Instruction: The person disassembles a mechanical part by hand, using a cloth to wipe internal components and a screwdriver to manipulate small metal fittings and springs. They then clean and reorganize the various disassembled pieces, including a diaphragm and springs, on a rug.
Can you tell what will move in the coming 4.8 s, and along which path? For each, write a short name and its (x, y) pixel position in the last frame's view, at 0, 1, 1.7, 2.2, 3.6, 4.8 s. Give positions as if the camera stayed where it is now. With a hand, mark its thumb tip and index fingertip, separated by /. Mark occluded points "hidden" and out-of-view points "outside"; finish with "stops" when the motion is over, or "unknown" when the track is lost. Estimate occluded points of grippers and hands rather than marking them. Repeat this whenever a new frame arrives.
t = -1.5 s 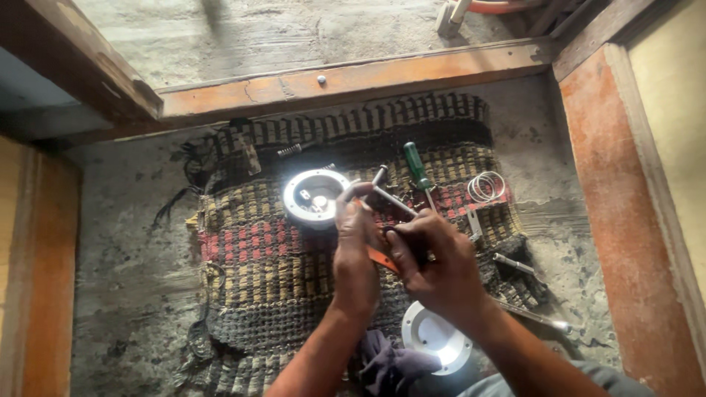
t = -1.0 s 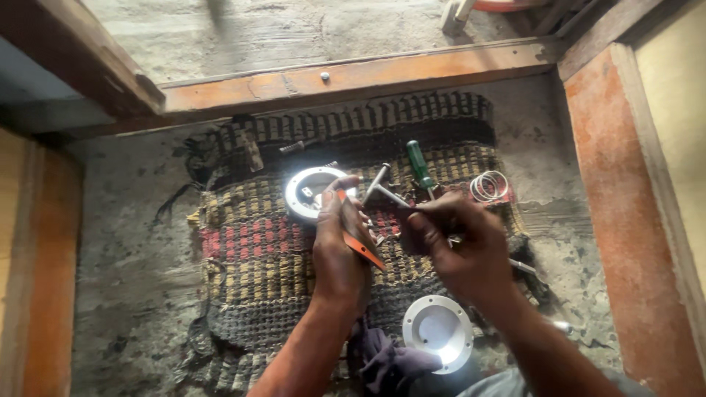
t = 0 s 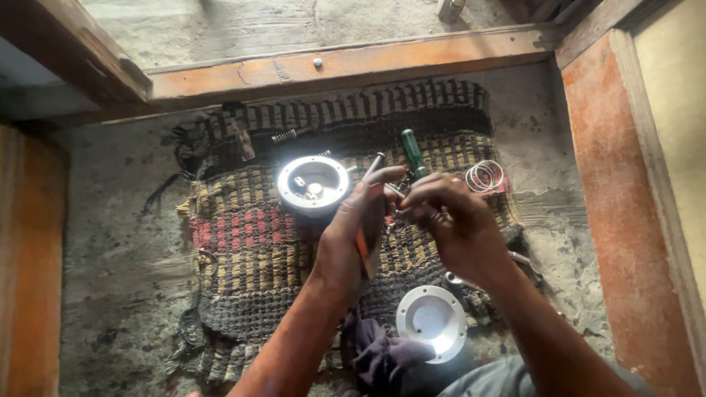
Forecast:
orange-rimmed diaphragm disc: (365, 238) (367, 235) (331, 213) (357, 235) (394, 222) (343, 228)
dark purple cloth: (381, 354) (381, 354) (372, 359) (414, 244) (412, 242) (369, 265)
left hand: (358, 180)/(400, 169) (359, 189)/(400, 169) (287, 167)/(328, 157) (337, 173)/(363, 155) (397, 243)/(410, 152) (309, 209)/(325, 135)
right hand: (410, 213)/(405, 204) (400, 216)/(392, 207) (387, 366)/(362, 348) (417, 240)/(416, 210) (403, 247)/(419, 222) (371, 279)/(361, 246)

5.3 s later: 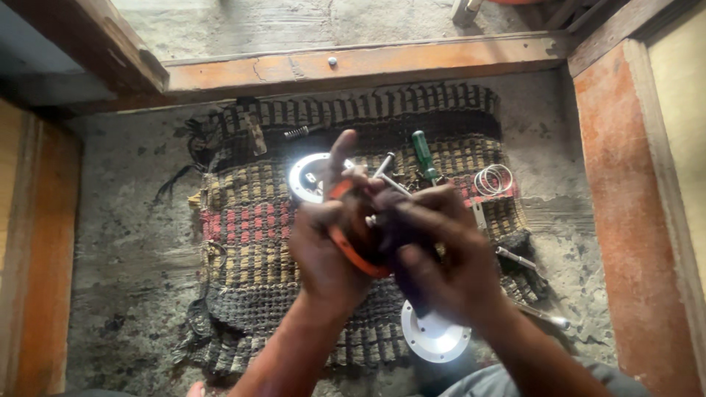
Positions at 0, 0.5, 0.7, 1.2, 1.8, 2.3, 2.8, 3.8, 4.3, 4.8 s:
orange-rimmed diaphragm disc: (362, 228) (340, 226) (358, 231) (359, 236) (360, 243) (369, 249) hidden hidden (291, 243) (324, 218)
dark purple cloth: (408, 245) (379, 224) (415, 228) (405, 283) (393, 286) (398, 268) (389, 268) (389, 270) (389, 271) (358, 274)
left hand: (338, 210)/(351, 140) (309, 204)/(328, 123) (321, 213)/(348, 122) (409, 260)/(431, 161) (363, 232)/(388, 131) (375, 234)/(392, 139) (372, 220)/(378, 140) (423, 286)/(453, 178) (283, 276)/(275, 112) (273, 208)/(306, 116)
right hand: (402, 251)/(395, 212) (402, 263)/(386, 242) (443, 236)/(422, 217) (408, 250)/(411, 243) (402, 247)/(395, 245) (411, 237)/(415, 230) (390, 270)/(377, 251) (400, 249)/(408, 241) (415, 253)/(408, 250) (367, 276)/(352, 266)

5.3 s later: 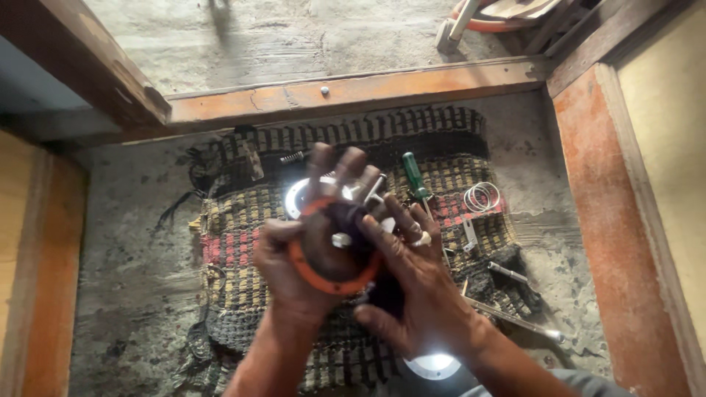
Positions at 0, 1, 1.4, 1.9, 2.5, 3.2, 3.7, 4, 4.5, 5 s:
orange-rimmed diaphragm disc: (335, 245) (326, 241) (440, 201) (431, 184) stops
dark purple cloth: (373, 259) (374, 331) stops
round metal housing with inner fittings: (312, 198) (312, 198) (312, 198) (319, 223) (340, 257) (334, 247) (340, 243) (335, 242) stops
gray sandpaper piece: (382, 232) (382, 232) (382, 232) (382, 232) (382, 232) (388, 199) stops
left hand: (286, 227)/(329, 143) (276, 195)/(308, 187) (265, 175)/(251, 172) (299, 216)/(292, 195) (324, 230)/(328, 212) (336, 231)/(343, 213) (329, 231)/(322, 207) (321, 216)/(313, 198) (320, 208)/(312, 195) (334, 207)/(330, 198)
right hand: (355, 311)/(368, 216) (356, 321)/(358, 279) (438, 210)/(446, 198) (442, 198)/(436, 186) (429, 220)/(424, 209) (430, 198)/(425, 182) (494, 200)/(493, 191) (469, 250)/(461, 238) (461, 244)/(459, 230) (468, 236)/(480, 232)

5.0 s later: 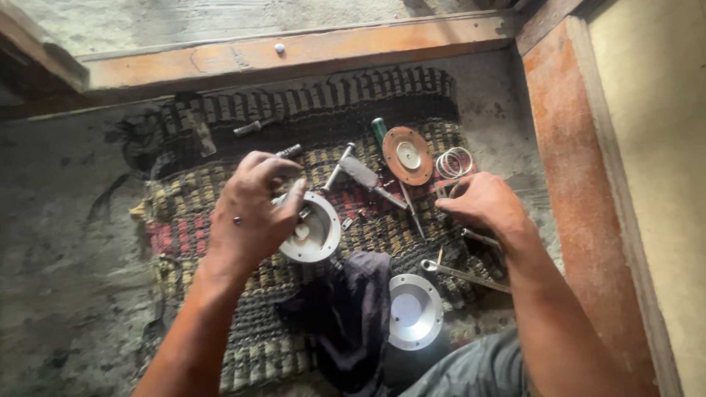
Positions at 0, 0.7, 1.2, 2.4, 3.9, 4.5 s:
small metal channel lever: (442, 197) (365, 201) (349, 199) (357, 207) (370, 186) (381, 189)
left hand: (303, 181)/(297, 171) (367, 205)/(370, 203) (340, 189)/(350, 183) (353, 200)/(359, 194) (366, 202)/(359, 164) (378, 202)/(354, 150)
right hand: (443, 204)/(455, 199) (369, 222)/(373, 209) (388, 191)/(376, 183) (375, 214)/(374, 209) (387, 189)/(378, 193) (392, 191)/(381, 190)

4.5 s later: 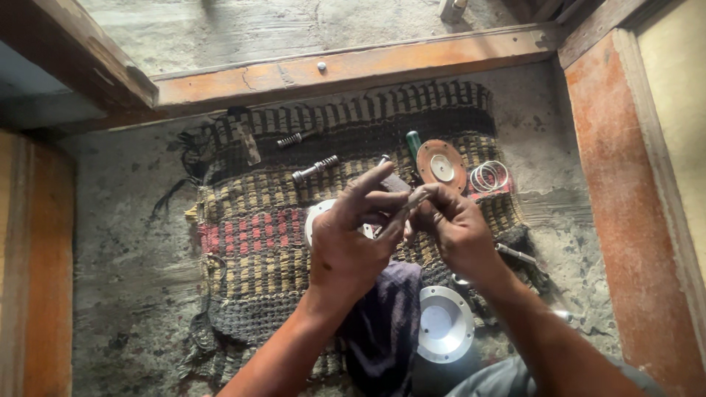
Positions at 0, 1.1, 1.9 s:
left hand: (409, 213)/(388, 164) (393, 212)/(394, 188) (398, 214)/(399, 197)

